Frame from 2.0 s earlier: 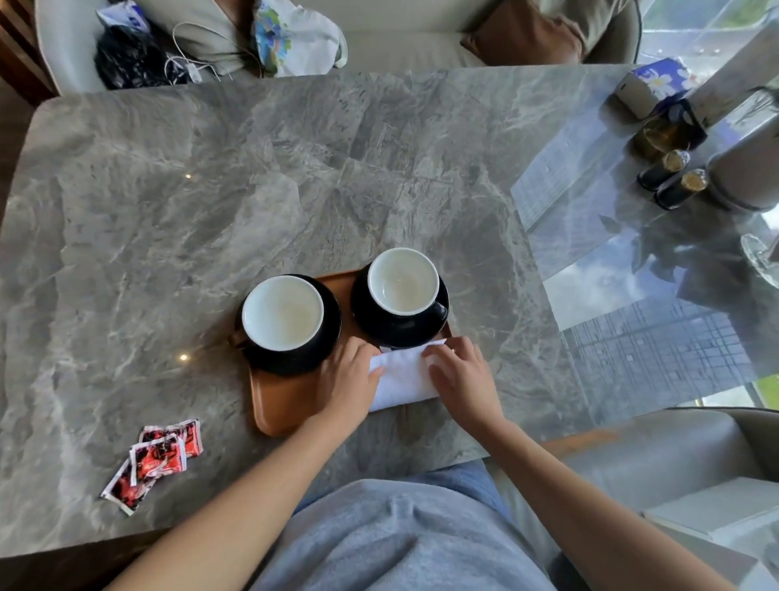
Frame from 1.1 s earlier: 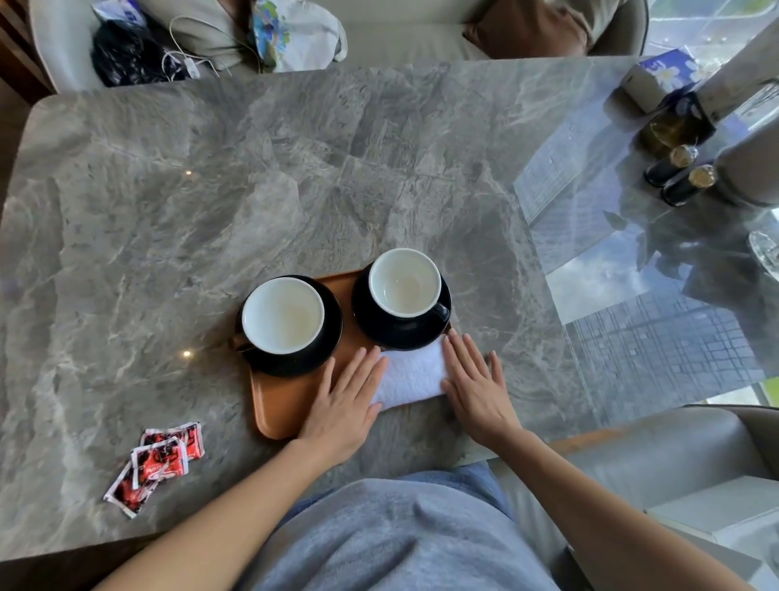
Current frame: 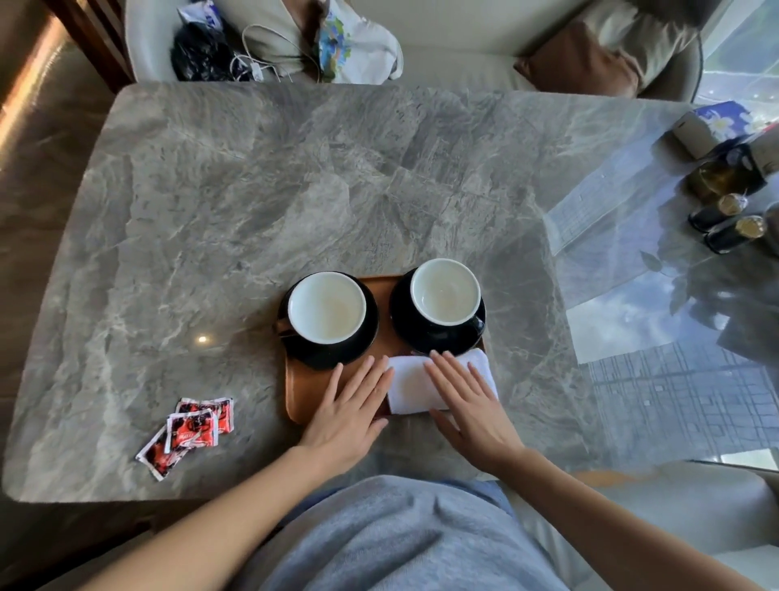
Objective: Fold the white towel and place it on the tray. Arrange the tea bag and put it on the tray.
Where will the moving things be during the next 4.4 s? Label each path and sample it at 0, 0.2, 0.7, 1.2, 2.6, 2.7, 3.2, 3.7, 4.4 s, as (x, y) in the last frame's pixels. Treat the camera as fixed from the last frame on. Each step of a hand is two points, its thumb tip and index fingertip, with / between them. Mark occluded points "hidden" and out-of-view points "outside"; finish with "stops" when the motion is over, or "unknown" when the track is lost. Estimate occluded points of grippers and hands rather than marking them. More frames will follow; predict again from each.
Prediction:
red tea bag packet: (213, 413) (213, 413) (213, 413) (207, 413) (191, 367) (191, 367) (191, 367) (191, 367) (177, 430)
red tea bag packet: (191, 429) (191, 429) (191, 429) (184, 435) (205, 441) (206, 449) (221, 447) hidden hidden
red tea bag packet: hidden hidden hidden hidden (201, 405) (212, 415) (217, 416) (210, 449) (183, 481)
left hand: (383, 417)/(383, 372) (342, 434)/(335, 379) (209, 450)/(176, 412) (204, 452)/(176, 431) (196, 427)/(209, 413) (198, 421)/(219, 412) (229, 435)/(223, 416) (215, 443)/(224, 424) (180, 471)/(195, 451)
right hand: (433, 407)/(428, 360) (390, 427)/(366, 377) (235, 437)/(209, 385) (220, 420)/(219, 390) (209, 383)/(210, 398) (215, 397)/(203, 401) (196, 428)/(204, 427) (174, 399)/(183, 390) (188, 412)/(198, 416)

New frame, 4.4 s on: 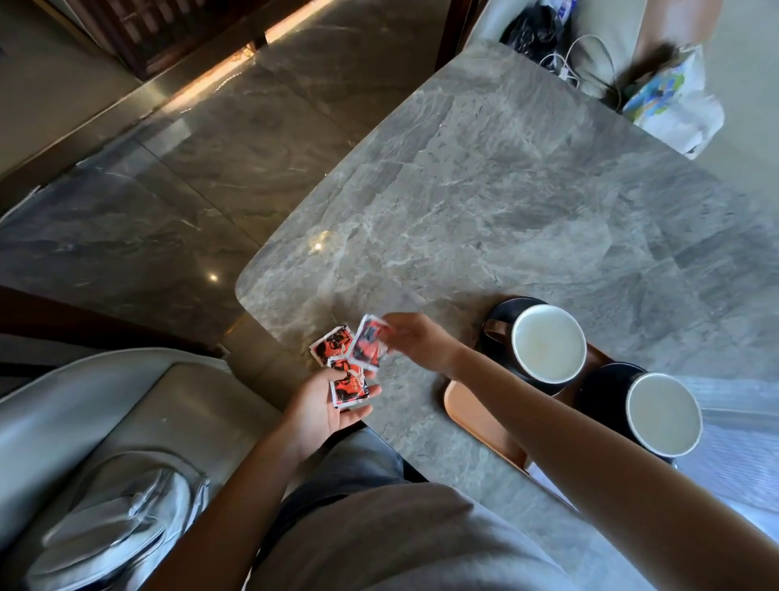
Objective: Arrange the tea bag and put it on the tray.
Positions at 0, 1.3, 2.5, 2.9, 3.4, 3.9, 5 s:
red tea bag packet: (331, 345) (398, 342) (506, 417) (502, 413) (494, 415) (496, 395) (472, 411)
red tea bag packet: (369, 341) (338, 377) hidden hidden hidden hidden hidden
left hand: (351, 374)/(369, 368) (310, 343)/(358, 362) (516, 415)/(531, 411) (524, 401)/(534, 395) (511, 400)/(512, 404) (506, 386)/(508, 381) (466, 434)/(486, 387)
right hand: (383, 335)/(383, 341) (414, 321)/(406, 327) (486, 428)/(514, 353) (479, 420)/(507, 344) (481, 431)/(494, 361) (507, 411)/(516, 398) (481, 408)/(476, 388)

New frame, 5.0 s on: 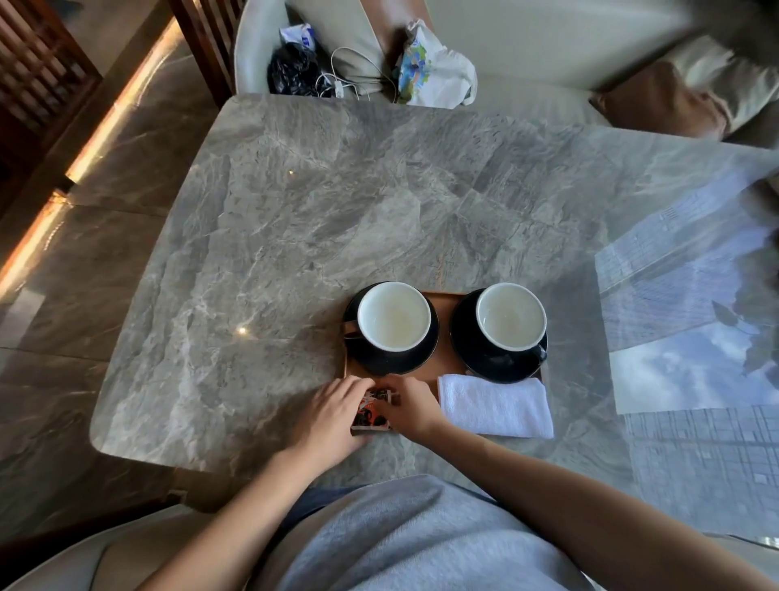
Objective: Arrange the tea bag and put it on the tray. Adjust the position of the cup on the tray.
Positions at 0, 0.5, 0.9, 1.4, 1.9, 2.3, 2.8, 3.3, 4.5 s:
left hand: (376, 434)/(374, 383) (376, 429)/(381, 381) (383, 425)/(385, 388) (378, 428)/(382, 394) (379, 423)/(383, 397) (378, 427)/(384, 394) (368, 425)/(371, 371) (368, 426)/(373, 386) (387, 341)/(370, 334)
right hand: (377, 403)/(368, 388) (412, 380)/(397, 402) (405, 380)/(389, 405) (391, 374)/(372, 403) (394, 374)/(379, 402) (393, 376)/(375, 400) (401, 365)/(374, 392) (395, 363)/(384, 387) (408, 291)/(383, 279)

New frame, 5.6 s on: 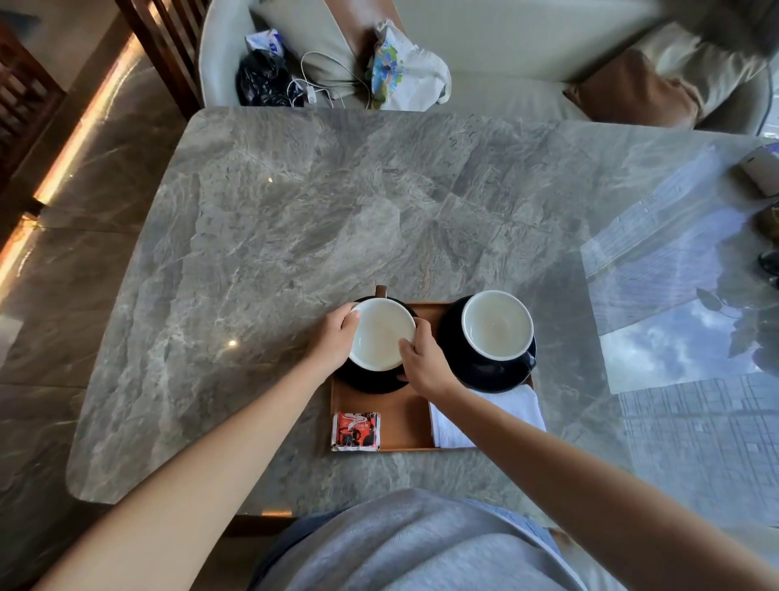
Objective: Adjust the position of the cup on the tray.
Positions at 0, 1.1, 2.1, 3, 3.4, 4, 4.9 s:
white folded towel: (499, 414) (499, 414) (499, 414) (499, 414) (499, 414) (484, 419) (488, 422)
left hand: (355, 312)/(366, 309) (485, 299)/(494, 281) (472, 342)/(459, 336) (481, 348)/(463, 326) (474, 417)/(473, 371) (425, 462)/(455, 430) (464, 424)/(470, 382)
right hand: (402, 338)/(404, 325) (499, 356)/(500, 357) (519, 338)/(507, 318) (513, 325)/(502, 312) (542, 366)/(543, 358) (506, 429)/(507, 408) (519, 372)/(527, 383)

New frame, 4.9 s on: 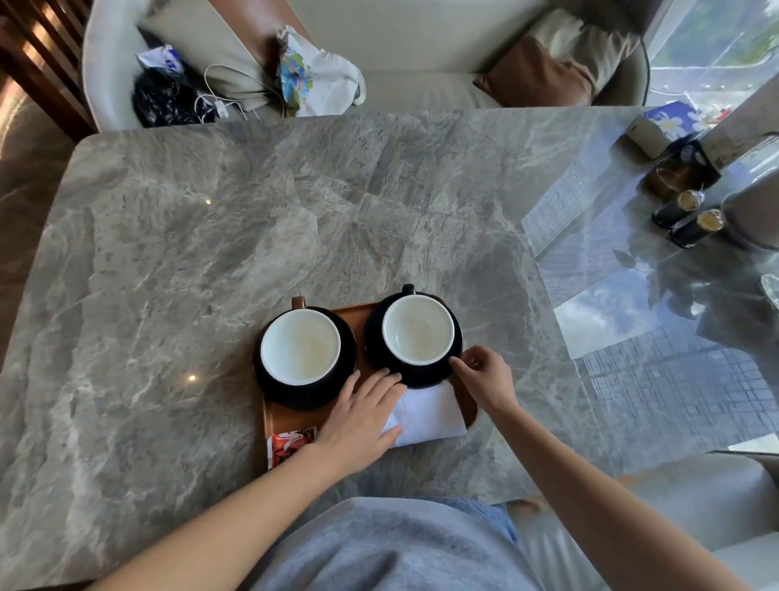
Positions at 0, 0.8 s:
white folded towel: (421, 414) (402, 419)
left hand: (401, 421)/(404, 377) (367, 446)/(368, 394)
right hand: (451, 358)/(460, 367) (441, 394)/(443, 363)

